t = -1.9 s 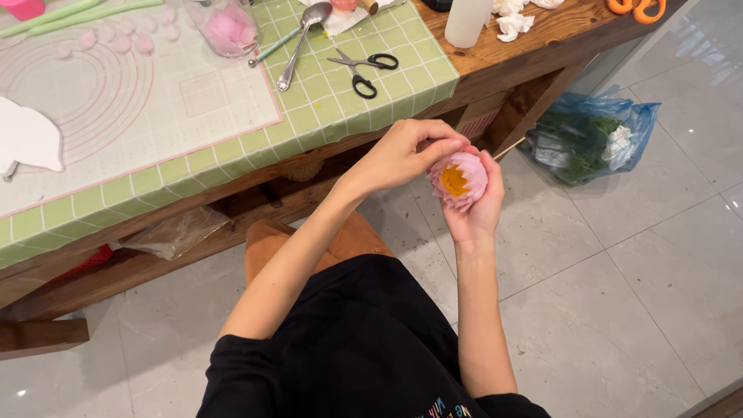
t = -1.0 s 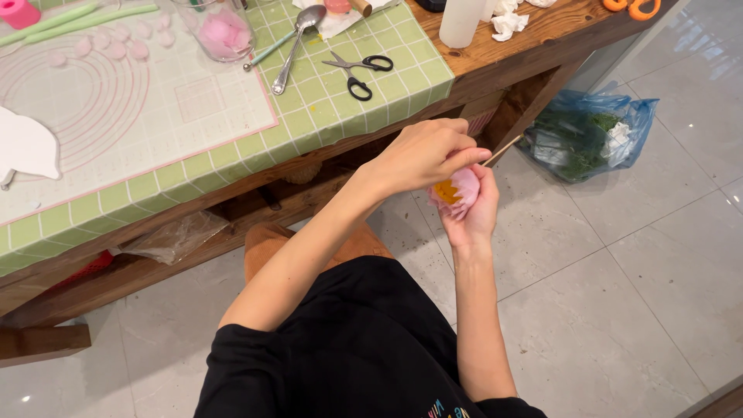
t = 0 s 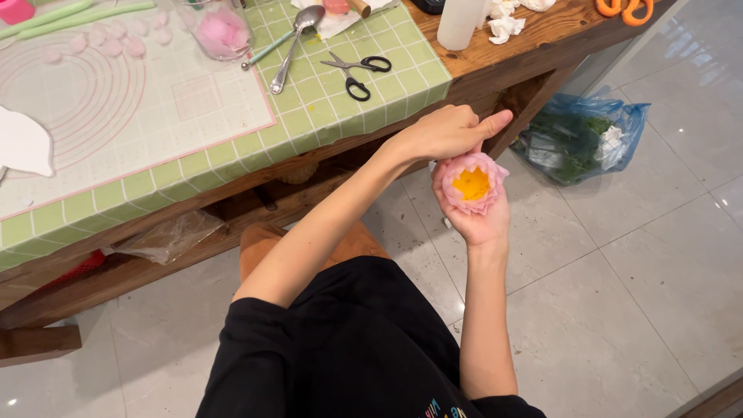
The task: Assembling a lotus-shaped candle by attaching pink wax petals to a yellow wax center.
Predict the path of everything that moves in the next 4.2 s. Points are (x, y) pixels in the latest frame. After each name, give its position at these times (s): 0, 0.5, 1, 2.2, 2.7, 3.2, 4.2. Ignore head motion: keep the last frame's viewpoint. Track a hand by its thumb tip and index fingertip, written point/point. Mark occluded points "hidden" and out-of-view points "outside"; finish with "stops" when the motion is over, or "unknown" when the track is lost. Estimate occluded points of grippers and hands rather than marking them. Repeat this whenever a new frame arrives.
pink lotus candle with yellow center on a stick: (472, 183) (487, 173) (481, 167) (449, 184) (452, 182) (450, 182) (450, 168)
left hand: (508, 118)/(465, 158) (494, 97)/(479, 130) (474, 178)/(470, 125) unknown
right hand: (486, 161)/(464, 147) (498, 154)/(487, 138) (516, 155)/(491, 133) (463, 158)/(452, 151) (464, 160)/(453, 153) (463, 158)/(450, 153) (461, 151)/(448, 142)

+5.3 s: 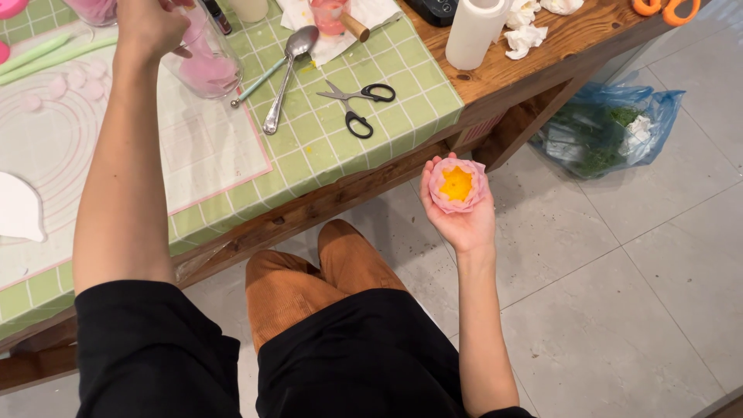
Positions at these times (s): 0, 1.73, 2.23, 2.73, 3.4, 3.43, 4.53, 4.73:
pink lotus candle with yellow center on a stick: (457, 185) (453, 194) (458, 191) (473, 203) (493, 232) (493, 234) (477, 206) (474, 205)
pink wax petal: (182, 5) hidden outside (385, 58) (504, 220) (504, 222) (484, 188) (482, 187)
right hand: (475, 164)/(453, 157) (462, 177)/(451, 164) (472, 171)/(450, 160) (494, 169)/(474, 164) (521, 191)/(496, 188) (521, 192)/(497, 190) (485, 182)/(469, 171) (482, 182)/(464, 172)

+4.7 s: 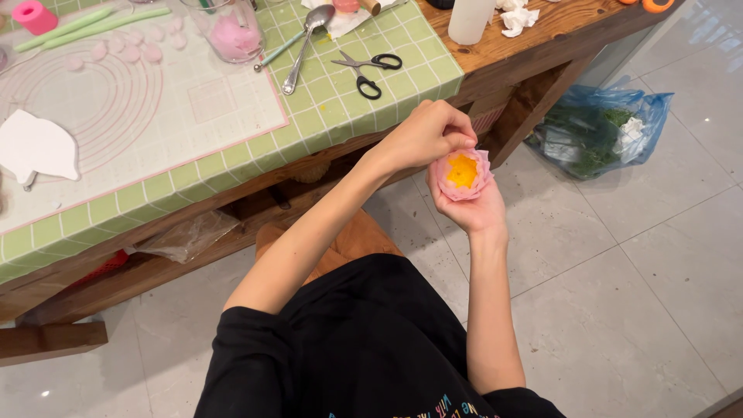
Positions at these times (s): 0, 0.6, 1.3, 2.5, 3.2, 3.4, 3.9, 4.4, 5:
pink lotus candle with yellow center on a stick: (462, 172) (462, 174) (461, 179) (457, 181) (435, 173) (435, 178) (439, 175) (444, 175) (447, 177)
left hand: (469, 143)/(471, 139) (471, 131)/(468, 136) (463, 152)/(464, 147) (460, 149)/(460, 152) (445, 140)/(449, 138) (452, 155)/(453, 148) (451, 157)/(453, 150) (451, 147)/(459, 146) (451, 154)/(459, 154)
right hand: (470, 156)/(454, 145) (472, 155)/(455, 143) (469, 163)/(452, 151) (477, 161)/(455, 148) (460, 155)/(431, 140) (459, 156)/(433, 141) (459, 158)/(437, 141) (463, 158)/(440, 143) (465, 161)/(446, 148)

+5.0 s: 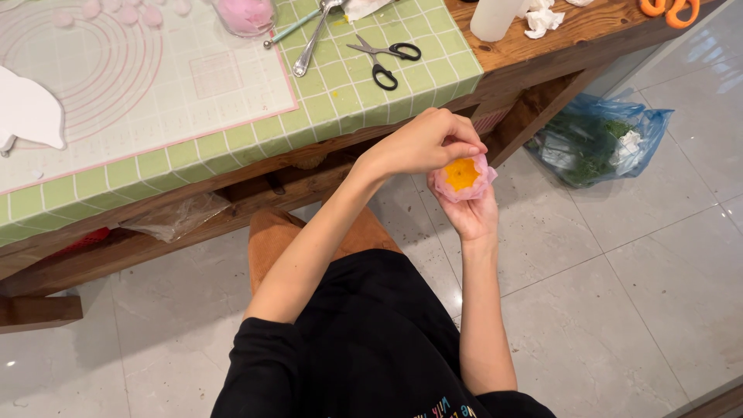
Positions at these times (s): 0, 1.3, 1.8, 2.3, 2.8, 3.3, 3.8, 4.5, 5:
pink lotus candle with yellow center on a stick: (462, 175) (416, 157) (414, 163) (435, 168) (448, 165) (451, 170) (457, 164) (459, 164) (458, 171)
left hand: (474, 153)/(481, 153) (371, 130)/(379, 106) (412, 217)/(403, 116) (462, 200)/(438, 121) (470, 185)/(454, 118) (441, 214)/(456, 135) (461, 225)/(447, 118) (458, 215)/(441, 114) (457, 218)/(453, 123)
right hand: (480, 160)/(461, 145) (428, 134)/(402, 123) (432, 124)/(402, 128) (461, 136)/(429, 131) (476, 136)/(445, 130) (467, 133)/(442, 130) (486, 134)/(461, 131) (497, 136)/(464, 128) (494, 137)/(458, 128)

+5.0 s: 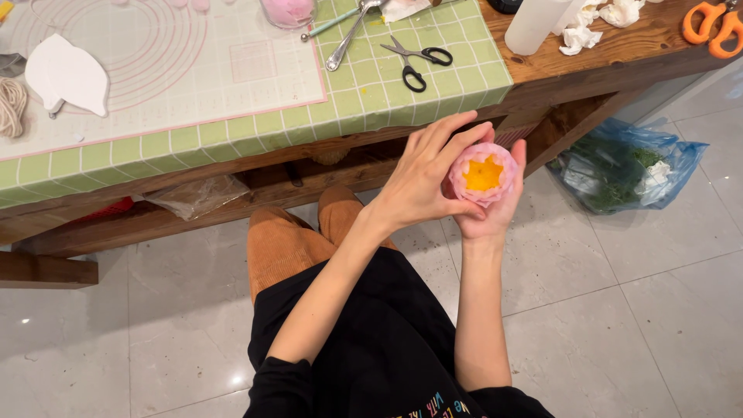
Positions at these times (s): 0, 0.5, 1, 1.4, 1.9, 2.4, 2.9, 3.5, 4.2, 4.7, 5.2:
pink lotus candle with yellow center on a stick: (483, 174) (475, 182) (478, 160) (476, 171) (472, 169) (470, 153) (457, 148) (472, 137) (486, 161) (466, 149) (450, 148)
left hand: (477, 220)/(484, 125) (455, 218)/(505, 149) (492, 197)/(480, 115) (494, 212)/(488, 126) (469, 218)/(500, 125) (475, 190)/(483, 106) (468, 187)/(448, 93) (484, 176)/(467, 84) (476, 196)/(488, 118) (474, 188)/(452, 100) (460, 187)/(442, 112)
right hand: (523, 145)/(487, 132) (503, 148)/(465, 140) (515, 143)/(474, 118) (496, 147)/(476, 139) (497, 142)/(466, 130) (499, 145)/(472, 118) (498, 139)/(469, 108) (501, 142)/(483, 110) (512, 144)/(481, 130) (493, 137)/(462, 119) (480, 135)/(447, 120)

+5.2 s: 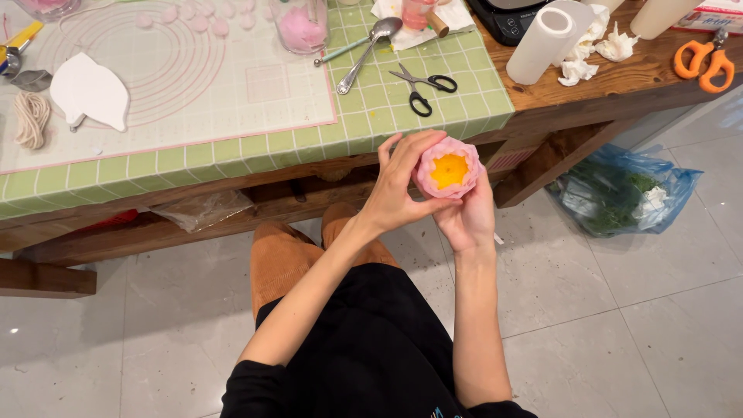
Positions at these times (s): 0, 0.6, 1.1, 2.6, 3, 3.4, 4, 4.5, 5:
pink lotus candle with yellow center on a stick: (448, 171) (442, 171) (487, 152) (527, 188) (536, 205) (518, 204) (571, 209) (581, 197) (567, 192)
left hand: (457, 208)/(441, 137) (445, 216)/(449, 132) (424, 180)/(413, 102) (469, 170)/(469, 153) (483, 192)/(482, 182) (469, 178)/(462, 177) (454, 97)/(459, 84) (522, 163)/(533, 148) (509, 158)/(509, 159)
right hand: (477, 159)/(446, 143) (475, 152)/(439, 142) (496, 141)/(466, 134) (542, 150)/(480, 141) (550, 168)/(490, 149) (534, 168)/(478, 151) (589, 174)/(515, 154) (599, 163)/(530, 163) (582, 160)/(517, 159)

